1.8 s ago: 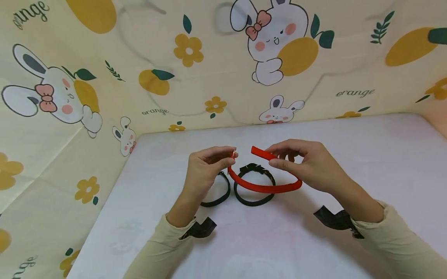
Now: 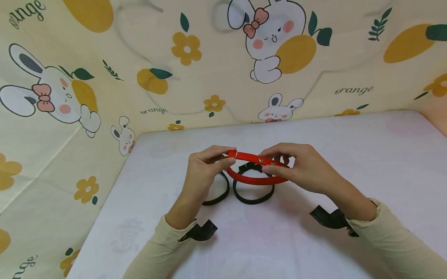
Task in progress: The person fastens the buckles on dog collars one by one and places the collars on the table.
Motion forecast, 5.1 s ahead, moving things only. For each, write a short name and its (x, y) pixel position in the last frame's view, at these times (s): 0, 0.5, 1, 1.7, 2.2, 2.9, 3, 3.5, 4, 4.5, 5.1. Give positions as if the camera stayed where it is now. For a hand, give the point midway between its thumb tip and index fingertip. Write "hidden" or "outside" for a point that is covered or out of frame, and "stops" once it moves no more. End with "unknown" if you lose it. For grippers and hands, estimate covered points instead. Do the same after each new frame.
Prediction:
red dog collar: (261, 181) (263, 184) (264, 186) (264, 190) (264, 191) (262, 197) (262, 197) (267, 193) (261, 196) (260, 195) (256, 204)
left hand: (240, 154) (237, 152) (242, 156) (249, 162) (253, 165) (251, 161) (251, 160) (251, 162) (251, 160) (254, 163) (255, 164)
right hand: (265, 165) (271, 159) (270, 160) (266, 166) (263, 169) (259, 170) (261, 170) (272, 161) (268, 160) (261, 155) (265, 162)

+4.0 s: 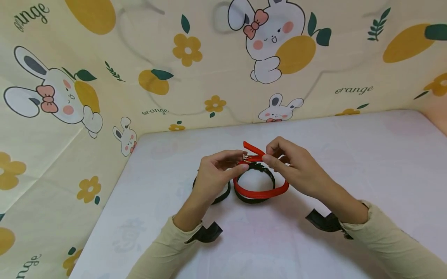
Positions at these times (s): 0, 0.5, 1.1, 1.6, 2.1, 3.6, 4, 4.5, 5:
red dog collar: (261, 195) (261, 193) (257, 203) (255, 202) (258, 200) (262, 184) (265, 189) (270, 191) (271, 196)
left hand: (251, 159) (254, 162) (256, 164) (255, 164) (257, 164) (245, 155) (243, 153) (251, 158) (253, 160)

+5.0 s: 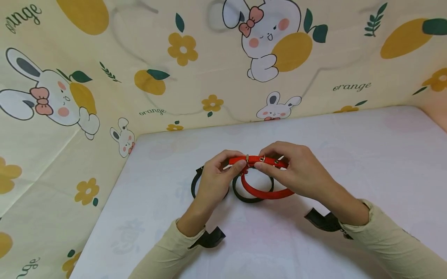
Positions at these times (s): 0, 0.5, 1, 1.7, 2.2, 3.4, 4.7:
right hand: (261, 163) (263, 161) (265, 162) (262, 165) (264, 162) (266, 160) (264, 152)

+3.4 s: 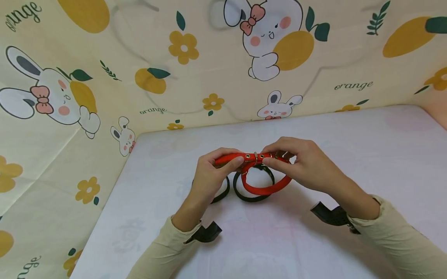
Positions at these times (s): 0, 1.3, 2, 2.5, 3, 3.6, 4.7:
red dog collar: (266, 191) (263, 193) (260, 184) (256, 177) (253, 174) (250, 176) (254, 184)
left hand: (247, 155) (251, 155) (249, 157) (243, 154) (240, 153) (244, 157) (254, 166)
right hand: (267, 159) (265, 151) (267, 149) (268, 151) (268, 154) (262, 156) (266, 166)

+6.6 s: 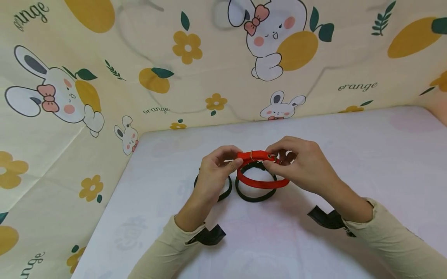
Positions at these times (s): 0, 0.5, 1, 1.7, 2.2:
red dog collar: (263, 184) (265, 186) (260, 182) (285, 184) (299, 190)
left hand: (248, 157) (244, 150) (238, 146) (270, 157) (284, 165)
right hand: (270, 160) (274, 145) (279, 154) (305, 157) (317, 165)

